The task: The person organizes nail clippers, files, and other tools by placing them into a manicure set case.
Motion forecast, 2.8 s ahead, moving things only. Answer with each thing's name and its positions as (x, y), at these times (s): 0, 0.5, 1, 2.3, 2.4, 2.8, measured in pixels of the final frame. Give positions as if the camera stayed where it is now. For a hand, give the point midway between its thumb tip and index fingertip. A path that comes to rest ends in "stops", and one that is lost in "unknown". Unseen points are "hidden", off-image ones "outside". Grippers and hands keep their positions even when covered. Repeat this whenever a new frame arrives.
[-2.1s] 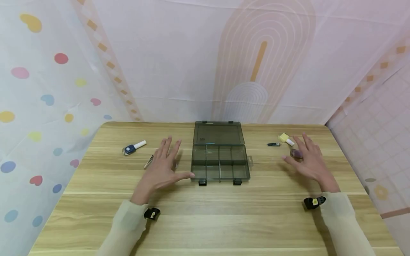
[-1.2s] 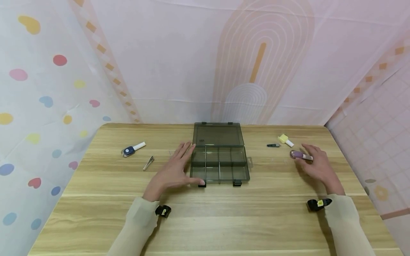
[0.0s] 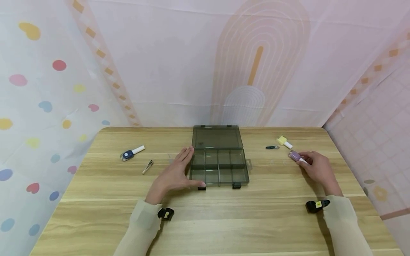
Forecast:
purple nail polish bottle: (297, 158) (295, 157) (290, 156) (271, 153) (269, 153) (259, 151)
right hand: (288, 157) (285, 157) (281, 156) (262, 153) (260, 153) (251, 152)

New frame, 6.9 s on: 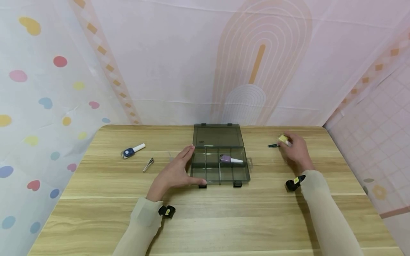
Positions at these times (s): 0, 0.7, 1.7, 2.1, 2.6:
yellow nail polish bottle: (284, 140) (284, 141) (278, 139) (272, 140) (261, 140)
right hand: (271, 137) (271, 137) (265, 136) (259, 137) (248, 138)

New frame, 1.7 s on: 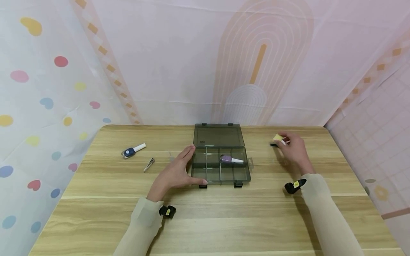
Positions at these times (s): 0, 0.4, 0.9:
yellow nail polish bottle: (279, 139) (272, 140) (261, 140)
right hand: (266, 137) (259, 137) (248, 138)

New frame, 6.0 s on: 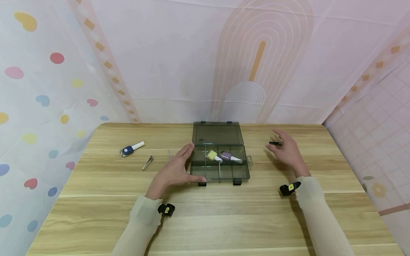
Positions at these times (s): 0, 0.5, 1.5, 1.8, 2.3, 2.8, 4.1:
dark teal and silver nail clipper: (275, 143) (276, 143) (273, 143) (272, 143) (266, 143) (259, 143) (236, 148)
right hand: (260, 137) (265, 141) (265, 144) (263, 143) (257, 143) (250, 144) (228, 149)

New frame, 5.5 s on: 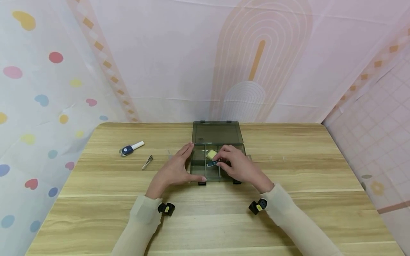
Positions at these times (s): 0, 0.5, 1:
dark teal and silver nail clipper: (213, 164) (213, 173) (213, 173)
right hand: (206, 162) (206, 162) (213, 156)

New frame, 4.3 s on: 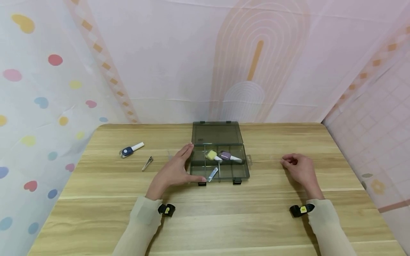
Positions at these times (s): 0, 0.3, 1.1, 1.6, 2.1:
clear false nail tip: (282, 159) (280, 158) (267, 153) (254, 151) (245, 151)
right hand: (272, 159) (271, 158) (258, 153) (245, 151) (236, 152)

